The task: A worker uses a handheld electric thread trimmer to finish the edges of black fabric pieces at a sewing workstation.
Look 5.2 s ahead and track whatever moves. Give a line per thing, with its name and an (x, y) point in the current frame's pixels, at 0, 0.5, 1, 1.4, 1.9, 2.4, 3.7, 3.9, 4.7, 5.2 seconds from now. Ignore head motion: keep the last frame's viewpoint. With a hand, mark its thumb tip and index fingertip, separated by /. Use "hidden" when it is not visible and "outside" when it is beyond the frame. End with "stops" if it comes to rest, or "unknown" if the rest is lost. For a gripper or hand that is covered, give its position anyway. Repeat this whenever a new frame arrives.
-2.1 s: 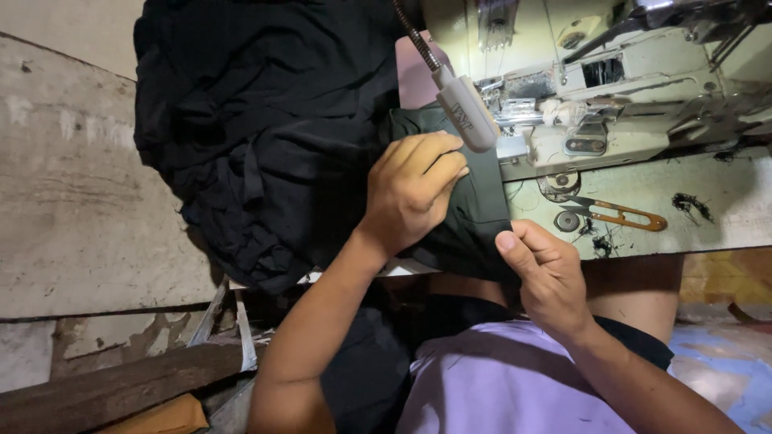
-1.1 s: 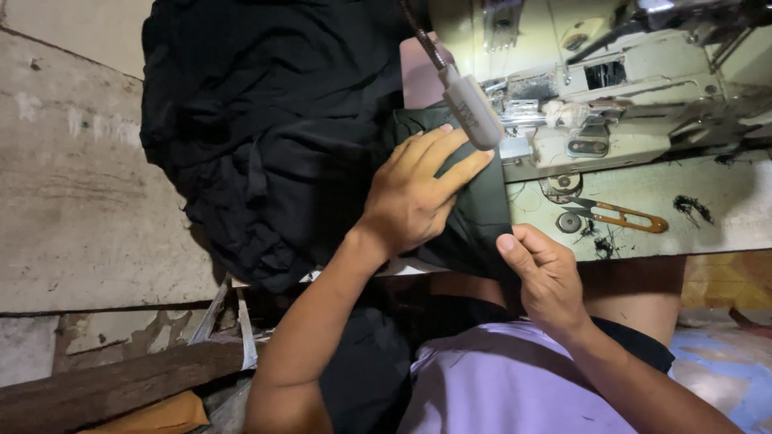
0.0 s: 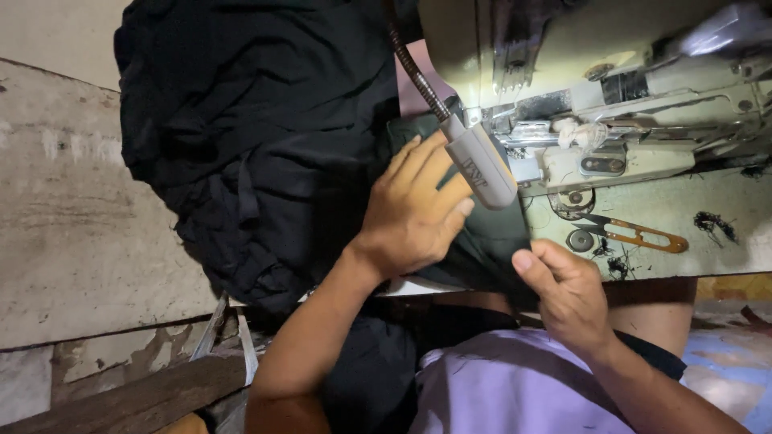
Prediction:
dark fabric garment piece: (489, 235) (439, 212) (447, 221) (459, 226) (468, 232) (471, 228) (486, 234) (486, 233) (480, 236) (479, 237)
left hand: (468, 201)/(471, 179) (424, 140)/(436, 131) (433, 326)/(435, 327) (428, 285)/(420, 270) (478, 321)/(461, 327) (482, 319)/(476, 315) (468, 194)/(472, 182) (466, 196)/(473, 182) (451, 203)/(476, 183) (453, 212)/(485, 188)
right hand: (520, 255)/(529, 283) (499, 206)/(501, 231) (497, 208)/(501, 228) (514, 240)/(505, 246) (531, 245)/(536, 263) (533, 235)/(513, 239) (514, 227)/(491, 239) (517, 229)/(491, 241) (514, 257)/(488, 257) (511, 260)/(493, 269)

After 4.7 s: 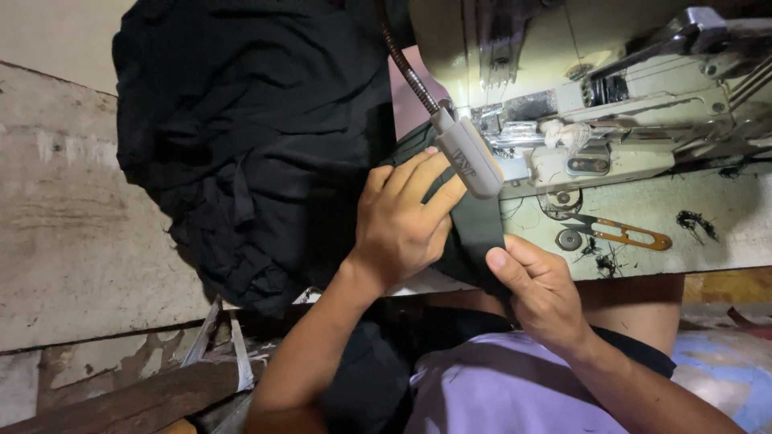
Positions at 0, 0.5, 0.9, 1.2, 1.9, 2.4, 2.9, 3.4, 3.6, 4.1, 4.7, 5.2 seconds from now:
dark fabric garment piece: (473, 231) (472, 232) (469, 234) (477, 236) (479, 239) (458, 216) (418, 188) (430, 230) (435, 226) (441, 230) (470, 247) (460, 235)
left hand: (445, 197)/(469, 178) (447, 208)/(477, 183) (451, 209)/(482, 188) (448, 216)/(480, 188) (451, 228)/(482, 188) (449, 179)/(458, 128) (398, 274)/(393, 277) (448, 342)/(438, 351) (455, 332)/(444, 341) (463, 335)/(459, 332) (453, 206)/(459, 170) (437, 177)/(441, 160)
right hand: (506, 252)/(481, 253) (504, 255)/(486, 265) (494, 259)/(487, 278) (503, 261)/(517, 289) (506, 267)/(534, 296) (500, 214)/(500, 245) (491, 202)/(479, 203) (482, 233)/(484, 255) (481, 247)/(497, 269) (509, 238)/(501, 249) (509, 233)/(493, 228) (495, 240)/(481, 224)

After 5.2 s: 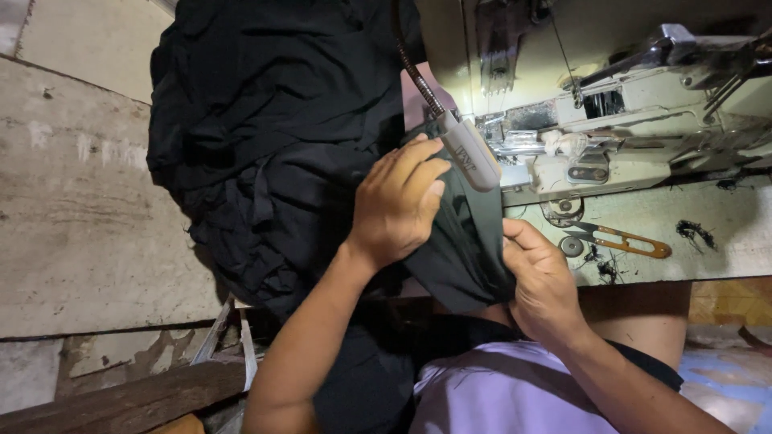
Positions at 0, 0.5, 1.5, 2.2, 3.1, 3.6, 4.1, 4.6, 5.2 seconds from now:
dark fabric garment piece: (464, 235) (453, 238) (464, 241) (446, 219) (431, 205) (409, 205) (436, 224) (457, 232) (477, 233)
left hand: (443, 180)/(447, 164) (431, 172)/(441, 163) (433, 187)/(446, 171) (420, 146)/(437, 124) (382, 235)/(370, 228) (411, 306)/(410, 303) (466, 340)/(464, 339) (428, 193)/(414, 152) (459, 196)/(463, 185)
right hand: (498, 242)/(484, 227) (486, 243)/(470, 232) (512, 249)/(498, 267) (496, 211)/(516, 237) (511, 221)/(489, 225) (381, 283)/(377, 252) (488, 233)/(475, 216) (503, 239)/(494, 237) (506, 229)/(501, 231)

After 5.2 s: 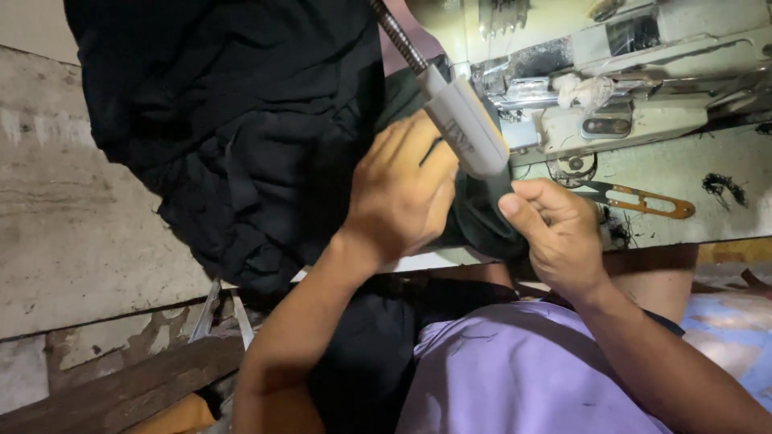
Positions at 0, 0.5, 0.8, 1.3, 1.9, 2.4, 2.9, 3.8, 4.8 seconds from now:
dark fabric garment piece: (476, 205) (436, 186) (436, 188) (441, 188) (438, 171) (439, 177) (489, 196) (428, 177) (457, 184)
left hand: (455, 164)/(458, 149) (407, 104)/(435, 65) (408, 106)/(429, 80) (394, 116)/(424, 95) (439, 233)/(440, 237) (455, 271)/(464, 265) (476, 222)/(486, 184) (385, 38)/(382, 20) (436, 65)/outside
right hand: (509, 196)/(504, 198) (492, 187)/(500, 212) (489, 190)/(502, 221) (490, 189)/(496, 208) (491, 193)/(484, 202) (502, 212)/(494, 199) (519, 249)/(509, 256) (484, 223)/(479, 208) unknown

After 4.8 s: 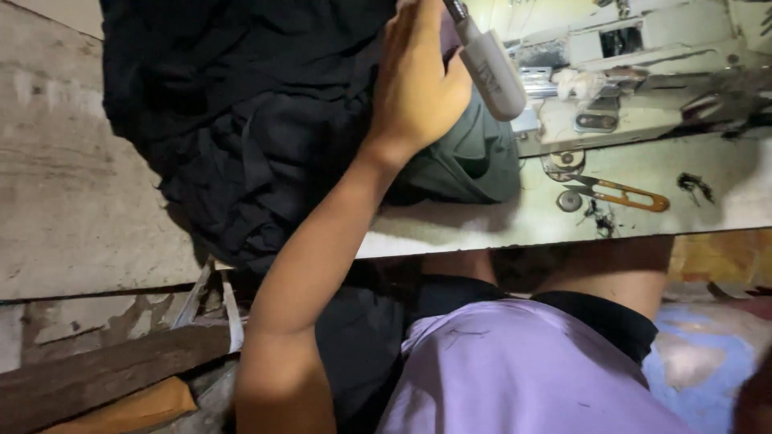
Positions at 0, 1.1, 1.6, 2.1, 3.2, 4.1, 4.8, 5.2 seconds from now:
dark fabric garment piece: (464, 163) (406, 142) (426, 175) (420, 182) (430, 184) (449, 209) (456, 211) (456, 213)
orange thread snips: (616, 193) (616, 193) (614, 184) (626, 201) (478, 131) (519, 171) (517, 190) (509, 190)
left hand: (453, 53)/outside (431, 65)/(427, 60) (421, 122)/(417, 120) (405, 148)/(372, 171) (403, 162)/(423, 164) (467, 173)/(464, 172) (479, 176)/(469, 167) (481, 183)/(470, 171)

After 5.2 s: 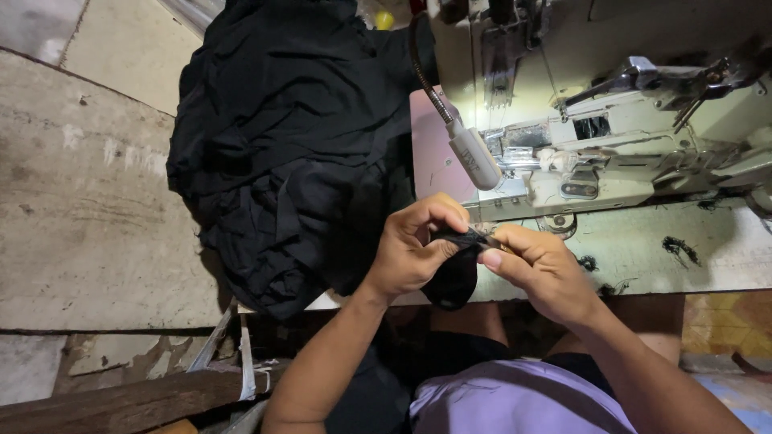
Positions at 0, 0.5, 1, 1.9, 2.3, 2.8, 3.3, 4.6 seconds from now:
orange thread snips: (497, 246) (514, 245) (531, 245) (631, 246) (595, 267) (624, 269) (608, 262) (498, 253)
left hand: (476, 240)/(466, 230) (474, 233)/(463, 224) (473, 231)/(460, 224) (437, 224)/(430, 212) (464, 224)/(460, 215) (468, 225)/(462, 216) (470, 224)/(465, 217) (469, 221)/(463, 210)
right hand: (485, 250)/(496, 271) (493, 243)/(485, 235) (496, 238)/(493, 237) (639, 228)/(656, 266) (597, 243)/(621, 275) (496, 258)/(502, 232) (583, 257)/(592, 250) (503, 266)/(484, 272)

